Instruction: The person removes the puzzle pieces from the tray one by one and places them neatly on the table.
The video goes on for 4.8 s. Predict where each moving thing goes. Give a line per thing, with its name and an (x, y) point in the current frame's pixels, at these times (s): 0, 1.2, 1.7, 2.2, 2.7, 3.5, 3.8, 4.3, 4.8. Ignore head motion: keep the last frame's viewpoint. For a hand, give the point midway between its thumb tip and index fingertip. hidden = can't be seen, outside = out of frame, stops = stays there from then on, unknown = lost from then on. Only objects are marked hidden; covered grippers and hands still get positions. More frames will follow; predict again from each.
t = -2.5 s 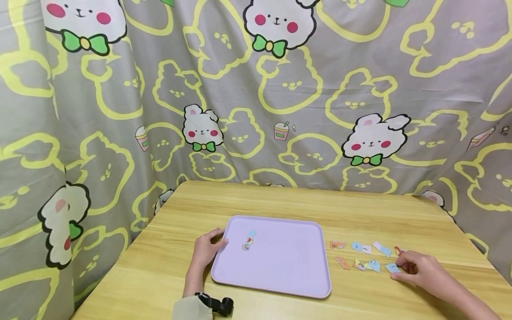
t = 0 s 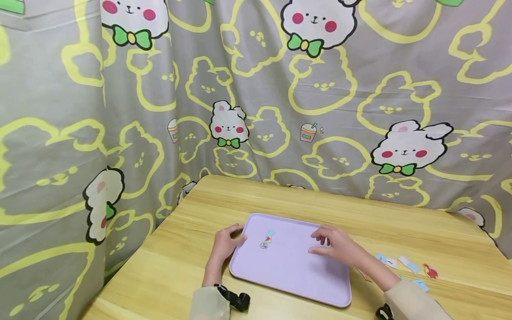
long blue puzzle piece with red and white picture: (268, 238) (268, 238) (268, 240) (269, 239) (269, 234) (276, 228) (282, 228) (295, 230) (309, 235)
right hand: (312, 247) (271, 247) (270, 244) (270, 243) (268, 237) (276, 231) (282, 231) (295, 234) (309, 238)

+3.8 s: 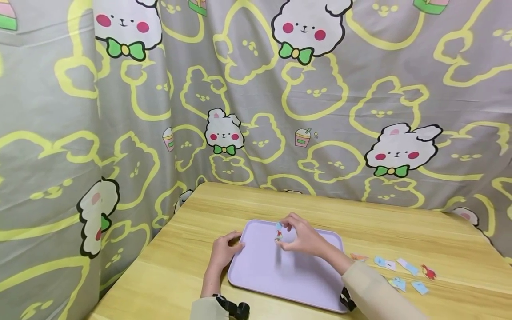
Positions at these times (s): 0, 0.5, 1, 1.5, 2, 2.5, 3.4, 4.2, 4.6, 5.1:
long blue puzzle piece with red and white picture: (279, 233) (292, 235) (306, 239) (321, 244) (337, 250) (355, 255) (383, 268) (417, 278) (429, 281) (440, 289)
right hand: (279, 236) (291, 238) (306, 242) (322, 246) (338, 252) (354, 258) (384, 269) (418, 281) (431, 288) (440, 295)

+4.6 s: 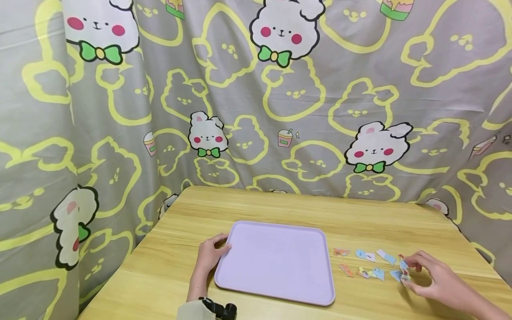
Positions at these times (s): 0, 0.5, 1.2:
long blue puzzle piece with red and white picture: (404, 269) (414, 276) (416, 283)
right hand: (406, 275) (414, 282) (414, 289)

